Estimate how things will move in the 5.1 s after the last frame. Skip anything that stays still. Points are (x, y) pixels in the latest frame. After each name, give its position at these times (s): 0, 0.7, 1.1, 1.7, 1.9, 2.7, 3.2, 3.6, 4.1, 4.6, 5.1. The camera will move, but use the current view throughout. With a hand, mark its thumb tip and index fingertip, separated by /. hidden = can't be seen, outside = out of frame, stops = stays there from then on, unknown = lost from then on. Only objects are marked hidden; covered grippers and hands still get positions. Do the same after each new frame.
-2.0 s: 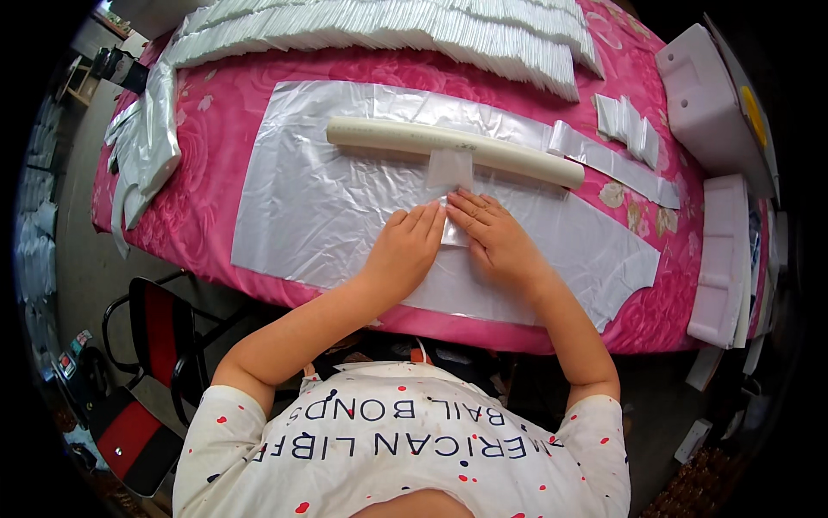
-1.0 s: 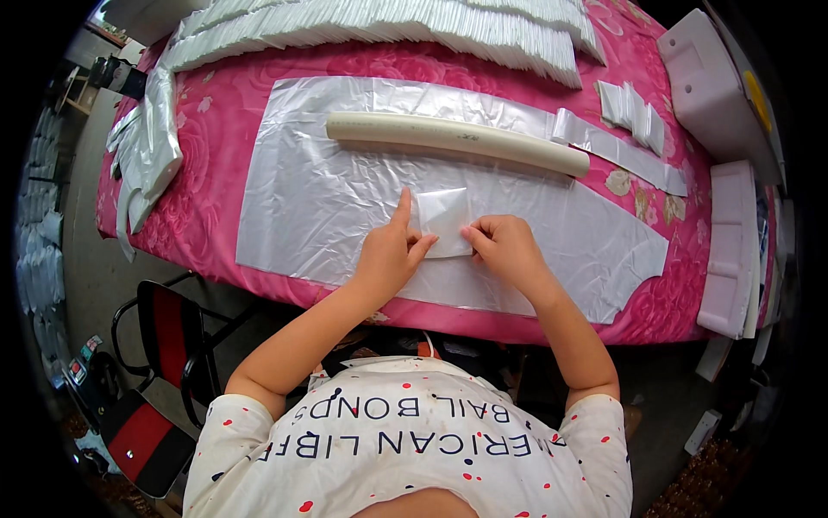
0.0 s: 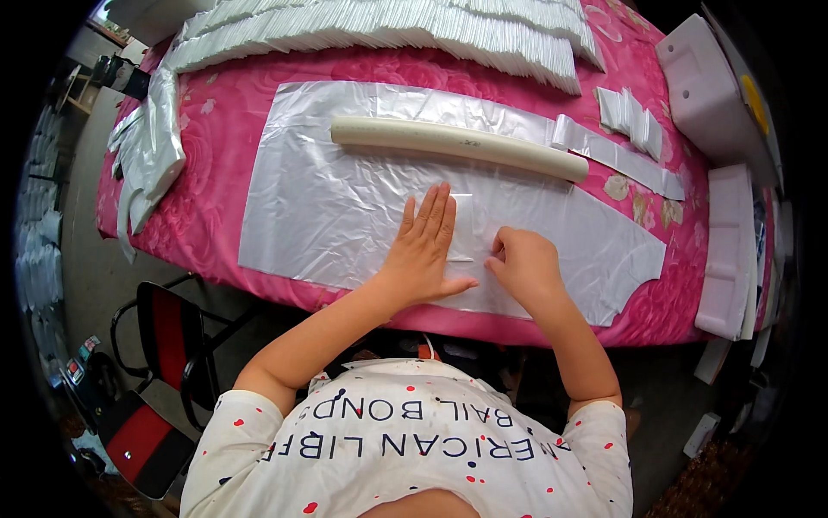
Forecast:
white plastic pipe: (462, 141) (462, 141) (462, 141) (462, 141) (458, 148) (459, 201) (514, 229) (533, 239) (531, 239) (534, 240) (552, 243)
translucent white plastic bag: (452, 228) (361, 284) (472, 227) (611, 107) (611, 107) hidden hidden hidden hidden hidden hidden
translucent white plastic bag: (388, 201) (388, 201) (388, 201) (388, 201) (388, 201) (478, 206) (489, 207) (494, 208) (494, 210) stops
left hand: (472, 278)/(450, 197) (345, 320)/(349, 317) (371, 303)/(378, 281) (385, 305)/(397, 286) (420, 292)/(438, 267) (475, 276)/(456, 202) (513, 308)/(534, 254) (528, 319)/(548, 271) (528, 316)/(542, 272) (529, 316)/(541, 275) (496, 260)/(495, 257)
right hand: (490, 261)/(500, 251) (332, 340)/(324, 296) (484, 226)/(489, 219) (568, 142)/(577, 117) (534, 190)/(543, 160) (577, 146)/(590, 138) (591, 280)/(614, 260) (682, 305)/(697, 303) (626, 264)/(640, 245) (663, 282)/(668, 284) (503, 330)/(514, 305)

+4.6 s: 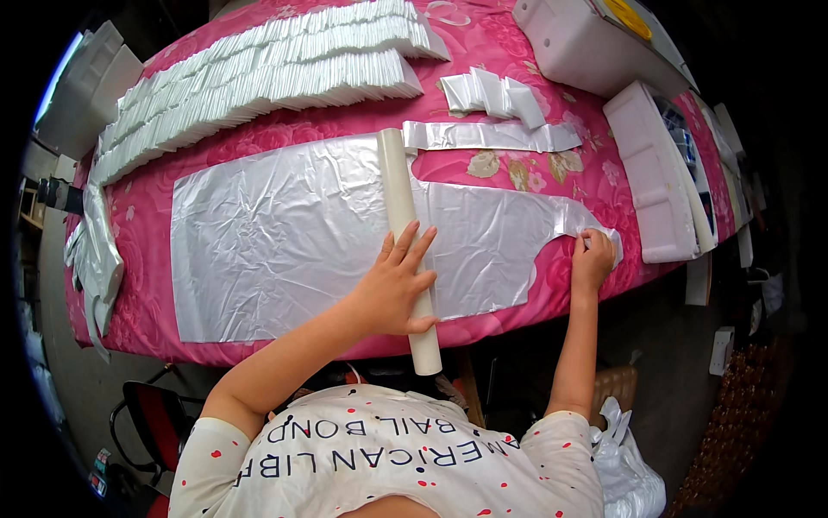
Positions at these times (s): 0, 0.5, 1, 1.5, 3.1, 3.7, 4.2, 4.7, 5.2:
white plastic pipe: (409, 249) (420, 245) (407, 252) (412, 255) (413, 255) (408, 252) (275, 265) (203, 281) (185, 283)
translucent white plastic bag: (365, 236) (343, 242) (303, 246) (297, 243) (291, 232) (282, 239) (267, 247) (197, 268) (173, 266)
left hand: (429, 320)/(429, 278) (368, 279)/(371, 277) (213, 260)/(213, 240) (392, 272)/(387, 229) (390, 267)/(386, 226) (352, 156)/(376, 167) (188, 252)/(208, 239) (222, 366)/(192, 349) (209, 377)/(222, 342)
right hand: (582, 235)/(587, 235) (388, 340)/(383, 316) (410, 349)/(435, 344) (411, 351)/(431, 348) (245, 277)/(239, 243) (415, 278)/(406, 238) (247, 378)/(233, 356) (189, 308)/(178, 288) (161, 289)/(172, 260)

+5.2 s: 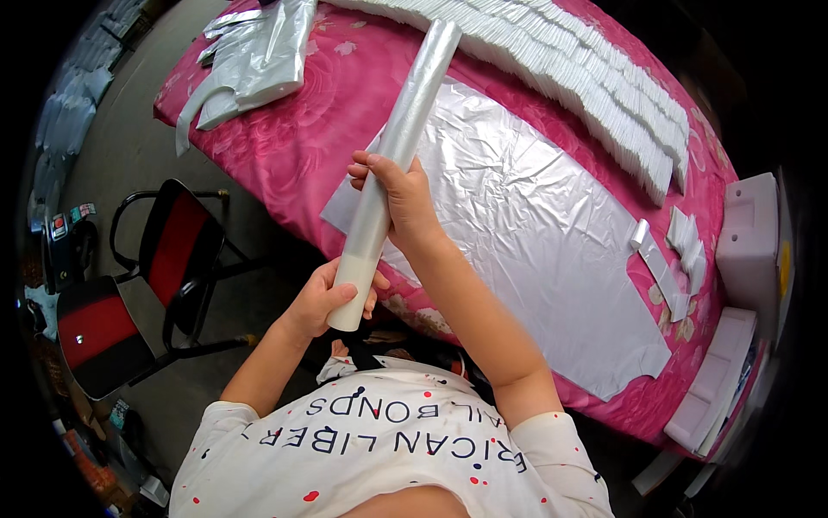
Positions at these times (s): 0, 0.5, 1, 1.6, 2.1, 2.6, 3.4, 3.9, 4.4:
white plastic pipe: (389, 171) (456, 172) (473, 227) (447, 282) (440, 289) (392, 329) (523, 287) (531, 294) (567, 303)
translucent white plastic bag: (399, 148) (471, 146) (505, 200) (475, 260) (476, 266) (576, 265) (556, 259) (546, 256) (545, 255)
left hand: (354, 288)/(379, 257) (426, 307)/(431, 286) (424, 277)/(430, 278) (402, 330)/(405, 323) (404, 338)/(408, 327) (336, 354)/(351, 341) (479, 365)/(518, 327) (484, 376)/(514, 332) (473, 358)/(516, 325)
right hand: (371, 158)/(389, 136) (430, 180)/(431, 159) (480, 202)/(482, 189) (557, 206)/(547, 210) (553, 221)/(552, 231) (650, 241)/(647, 243) (610, 218)/(609, 219) (534, 312)/(544, 284) (574, 324)/(587, 298)

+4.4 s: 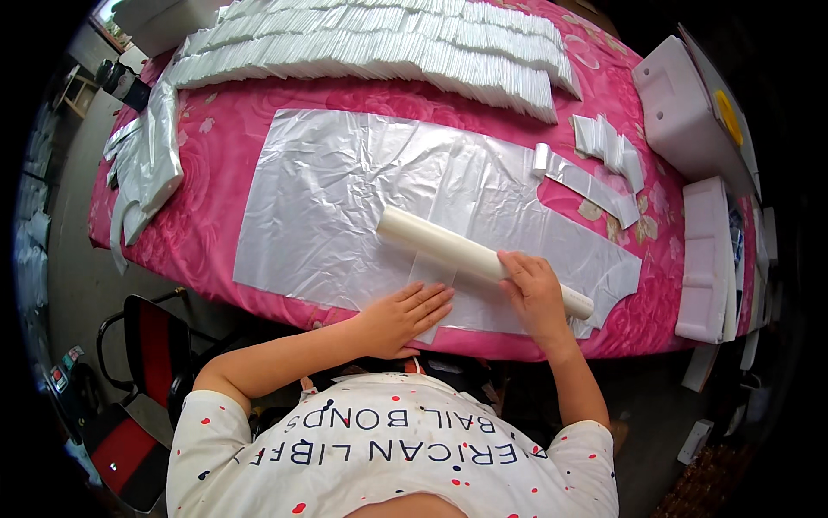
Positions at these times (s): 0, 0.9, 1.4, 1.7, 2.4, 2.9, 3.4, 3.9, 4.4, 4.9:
white plastic pipe: (486, 263) (467, 165) stops
translucent white plastic bag: (449, 227) (437, 248) (437, 266) (444, 218) (443, 221) (439, 269) (435, 241) (435, 237) (435, 237) (388, 266)
left hand: (422, 352)/(449, 305) (404, 351)/(427, 337) (413, 297)/(432, 267) (418, 256)/(411, 212) (418, 275)/(429, 254) (419, 307)/(435, 290) (417, 257)/(398, 211) (442, 273)/(440, 217) (450, 290)/(430, 217) (341, 338)/(354, 340)
right hand: (506, 280)/(505, 250) (460, 288)/(434, 270) (452, 285)/(444, 268) (455, 244)/(454, 251) (454, 257)/(447, 227) (459, 279)/(448, 272) (449, 246)/(454, 254) (447, 238)/(457, 257) (460, 263)/(474, 255) (356, 290)/(366, 248)

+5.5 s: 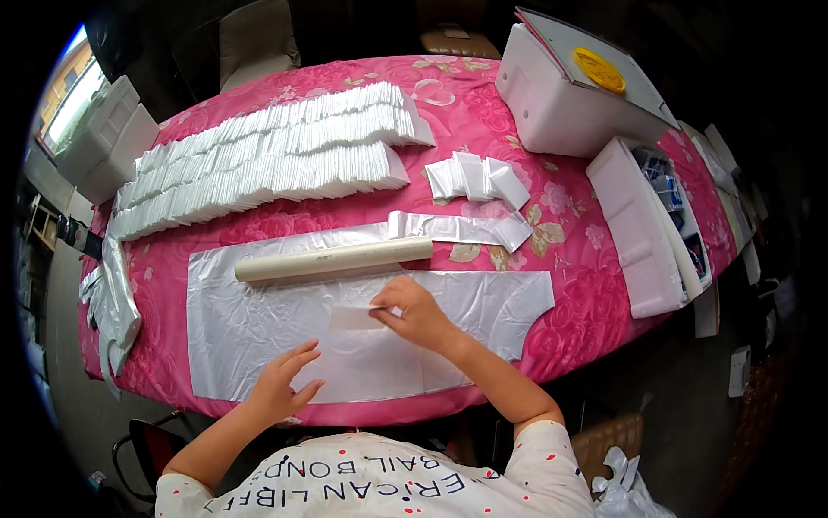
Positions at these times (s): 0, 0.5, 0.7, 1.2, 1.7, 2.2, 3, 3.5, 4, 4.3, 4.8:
translucent white plastic bag: (358, 317) (436, 180) hidden hidden hidden hidden hidden hidden hidden hidden hidden
small bunch of folded white bags: (476, 180) (469, 183) (462, 181) (434, 186) (364, 318) (389, 308) (409, 163) (410, 169) (416, 168) (407, 164) (409, 162)
left hand: (320, 381)/(321, 356) (445, 188)/(429, 186) (447, 177)/(433, 184) (431, 214)/(418, 190) (388, 359)/(333, 273) (387, 327)/(384, 296) (408, 177)/(395, 135) (408, 190)/(407, 142) (412, 191)/(408, 144) (408, 193)/(403, 141) (394, 201)/(386, 147)
right hand: (378, 314)/(379, 307) (502, 187)/(516, 184) (476, 183)/(491, 180) (430, 214)/(443, 183) (358, 353)/(387, 274) (378, 336)/(400, 273) (402, 200)/(423, 152) (426, 207)/(428, 161) (422, 199)/(423, 155) (444, 152)/(443, 136) (433, 141)/(444, 138)

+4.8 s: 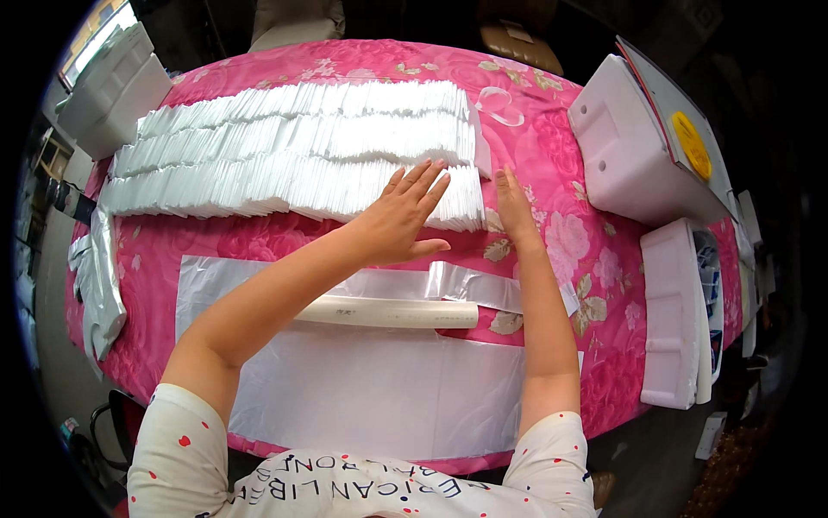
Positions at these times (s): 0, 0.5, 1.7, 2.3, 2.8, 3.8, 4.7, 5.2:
white plastic pipe: (365, 312) (346, 312) (311, 364) (311, 364) (311, 364) (310, 374) (407, 409) (405, 390)
translucent white plastic bag: (375, 365) (375, 365) (367, 355) (366, 358) (363, 350) (367, 330) (353, 365) (326, 363)
left hand: (442, 247)/(446, 178) (346, 401)/(342, 352) (240, 347)/(219, 310) (237, 343)/(217, 306) (241, 339)/(218, 304) (321, 403)/(297, 354) (301, 383)/(304, 378) (240, 369)/(247, 352)
right hand: (496, 172)/(504, 166) (418, 348)/(419, 313) (540, 293)/(543, 274) (434, 413)/(446, 376) (530, 383)/(553, 360) (589, 362)/(600, 345) (404, 472)/(424, 458) (392, 472)/(416, 468)

